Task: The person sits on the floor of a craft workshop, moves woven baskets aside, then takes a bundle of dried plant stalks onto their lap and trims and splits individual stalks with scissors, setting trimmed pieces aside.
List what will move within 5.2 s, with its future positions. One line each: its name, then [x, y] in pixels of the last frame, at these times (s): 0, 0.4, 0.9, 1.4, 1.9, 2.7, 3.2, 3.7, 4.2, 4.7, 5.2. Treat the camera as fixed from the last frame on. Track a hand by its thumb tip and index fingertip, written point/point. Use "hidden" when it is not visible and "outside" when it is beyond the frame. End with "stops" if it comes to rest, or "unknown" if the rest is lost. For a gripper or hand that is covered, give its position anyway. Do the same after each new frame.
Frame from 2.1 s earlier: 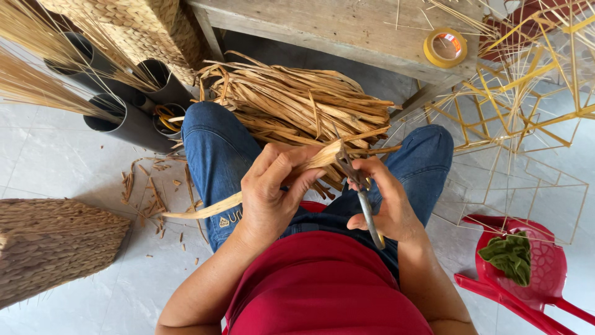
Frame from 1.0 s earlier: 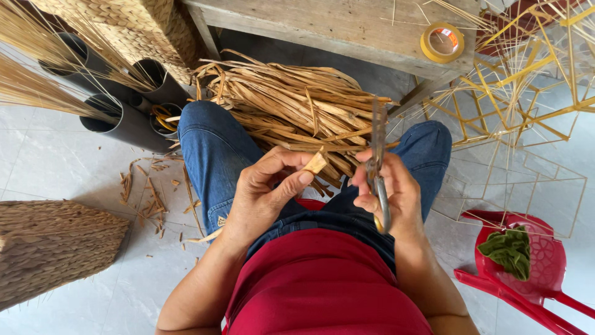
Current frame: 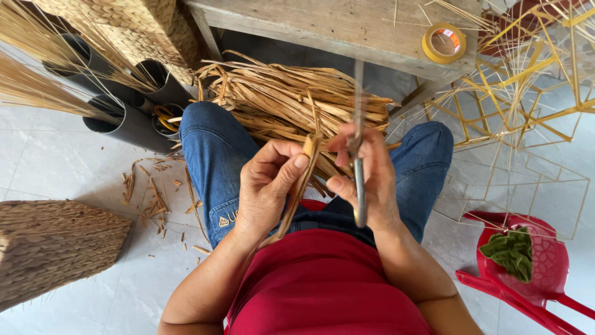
metal scissors: [357, 149] [322, 170] [321, 170] [325, 170] [327, 169] [348, 173] [348, 168] [442, 142] [412, 150] [409, 159] [429, 158]
dried plant stalk: [284, 228] [299, 220] [313, 220] [314, 219] [312, 218] [308, 227] [308, 197] [308, 184] [235, 163] [283, 175] [289, 187]
left hand: [301, 160]/[304, 156] [293, 151]/[295, 145] [297, 151]/[301, 147] [301, 151]/[307, 147] [305, 155]/[309, 150] [311, 160]/[317, 153] [326, 171]/[323, 161] [305, 186]/[326, 161] [228, 142]/[246, 130] [271, 192]/[285, 184] [276, 202]/[290, 195]
right hand: [324, 184]/[341, 131] [300, 206]/[321, 151] [300, 205]/[320, 156] [310, 200]/[323, 157] [307, 209]/[323, 156] [318, 192]/[332, 163] [320, 186]/[331, 158] [404, 151]/[418, 131] [390, 156]/[398, 142] [386, 179]/[393, 142] [411, 174]/[413, 157]

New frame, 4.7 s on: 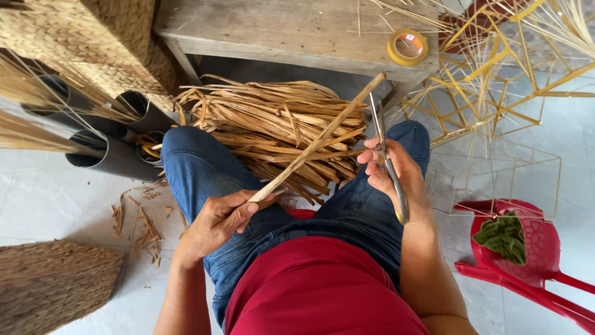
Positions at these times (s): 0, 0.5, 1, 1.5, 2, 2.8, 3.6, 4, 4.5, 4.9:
metal scissors: [385, 158] [404, 155] [281, 209] [335, 77] outside [421, 38] [318, 158] [327, 148] [411, 152] [355, 168]
dried plant stalk: [270, 188] [278, 198] [188, 172] [263, 55] [282, 17] stops
dried plant stalk: hidden hidden hidden hidden hidden [301, 159] [301, 159] [304, 150] [316, 195] [305, 207]
left hand: [257, 205]/[271, 195] [264, 214]/[277, 206] [173, 176]/[201, 158] [202, 150]/[204, 134] [238, 148]/[242, 139] [245, 152]/[249, 145] [261, 145]/[260, 137] [292, 161]/[291, 149] [309, 204]/[312, 195] [318, 170]/[319, 153]
right hand: [366, 179]/[369, 143] [389, 172]/[390, 155] [285, 232]/[279, 193] [340, 101]/[344, 70] [343, 19]/outside [411, 52]/[431, 31] [326, 169]/[326, 150] [331, 155]/[337, 137] [362, 150]/[382, 134] [319, 181]/[332, 155]

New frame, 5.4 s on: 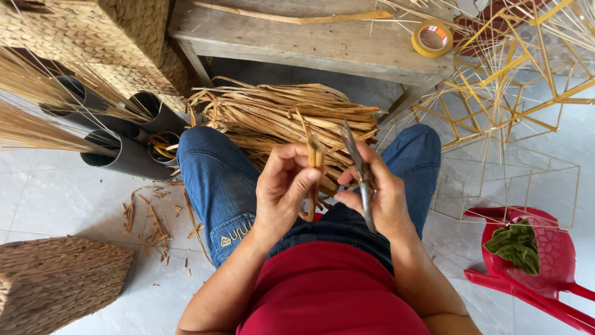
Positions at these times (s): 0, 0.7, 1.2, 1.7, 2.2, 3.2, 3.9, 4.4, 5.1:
metal scissors: [363, 175] [334, 184] [333, 185] [334, 188] [339, 194] [515, 167] [409, 140] [421, 131] [404, 119]
dried plant stalk: [311, 205] [323, 207] [323, 209] [327, 211] [333, 210] [399, 206] [330, 189] [253, 110] [275, 45]
left hand: [318, 174]/[311, 153] [310, 174]/[306, 161] [310, 174]/[310, 163] [313, 171]/[309, 165] [324, 179]/[320, 169] [356, 226]/[360, 206] [324, 202]/[327, 186] [264, 112]/[262, 103] [297, 39]/[303, 28]
right hand: [335, 194]/[358, 143] [312, 217]/[331, 157] [311, 220]/[329, 161] [311, 216]/[326, 167] [314, 211]/[329, 170] [551, 178]/[518, 158] [412, 147]/[391, 138] [415, 134]/[402, 128] [396, 126]/[388, 120]

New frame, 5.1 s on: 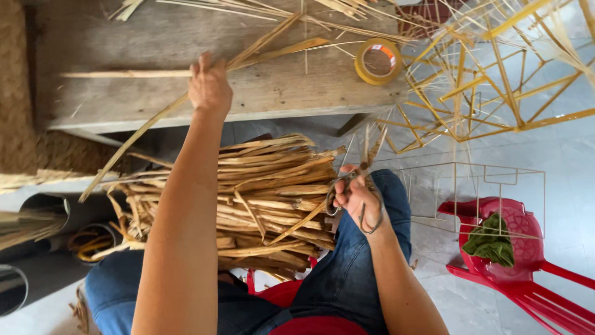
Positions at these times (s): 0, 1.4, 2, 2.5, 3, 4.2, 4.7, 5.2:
metal scissors: [362, 169] hidden hidden [462, 240] [376, 260] outside outside outside
dried plant stalk: hidden hidden hidden [258, 253] [277, 271] outside outside outside
left hand: [219, 78]/[223, 64] [180, 286]/[177, 281] [187, 267]/[184, 256] [251, 258]/[248, 246] [274, 279]/[270, 276] outside outside outside

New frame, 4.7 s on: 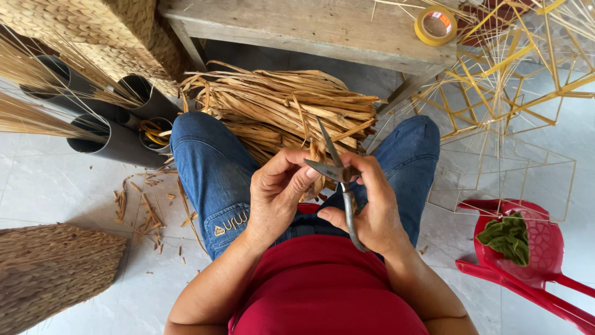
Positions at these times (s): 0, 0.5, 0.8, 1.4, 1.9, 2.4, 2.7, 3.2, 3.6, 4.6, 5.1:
metal scissors: [343, 179] [340, 182] [350, 186] [415, 170] [524, 234] [402, 221] [390, 182] [377, 191] [327, 206] [339, 145] [346, 109]
dried plant stalk: [314, 181] [321, 178] [328, 180] [348, 183] [358, 223] [268, 207] [282, 225] [309, 221] [272, 194] hidden hidden
left hand: [312, 172]/[316, 163] [318, 170]/[321, 169] [327, 174]/[329, 171] [349, 199]/[353, 194] [250, 132]/[267, 119] [195, 119]/[211, 102] [296, 169]/[309, 162] [322, 194]/[329, 193] [181, 123]/[216, 128] [223, 35]/[225, 34] [274, 137]/[268, 129]
right hand: [318, 216]/[343, 158] [316, 219]/[341, 168] [327, 210]/[345, 173] [371, 184]/[393, 156] [475, 255]/[488, 225] [397, 240]/[387, 210] [378, 214]/[385, 167] [366, 217]/[366, 179] [324, 225]/[325, 200] unknown

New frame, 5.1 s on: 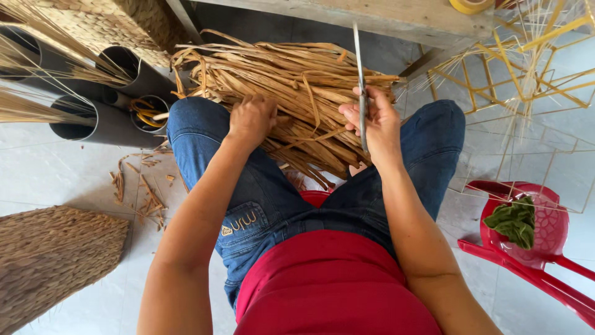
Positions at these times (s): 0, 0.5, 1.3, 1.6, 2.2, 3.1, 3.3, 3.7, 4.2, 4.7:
metal scissors: [362, 93] [418, 138] [402, 175] [378, 188] [377, 186] [477, 190] [570, 214] outside [539, 188] [388, 192]
dried plant stalk: [274, 121] [348, 152] [354, 172] [352, 179] [361, 183] [345, 169] [389, 184] [407, 166] [360, 208] [336, 200]
left hand: [278, 120]/[272, 111] [339, 150]/[346, 132] [355, 174]/[357, 156] [352, 174]/[355, 158] [359, 170]/[358, 162] [382, 196]/[382, 191] [356, 173]/[381, 169] [230, 94]/[247, 80] [307, 134]/[319, 93] [325, 179]/[346, 165]
right hand: [348, 109]/[356, 89] [370, 162]/[403, 122] [372, 217]/[393, 146] [350, 233]/[382, 168] [347, 219]/[380, 167] [415, 190]/[451, 171] [493, 204]/[540, 189] [579, 212]/outside [505, 190]/[516, 174] [396, 225]/[372, 187]

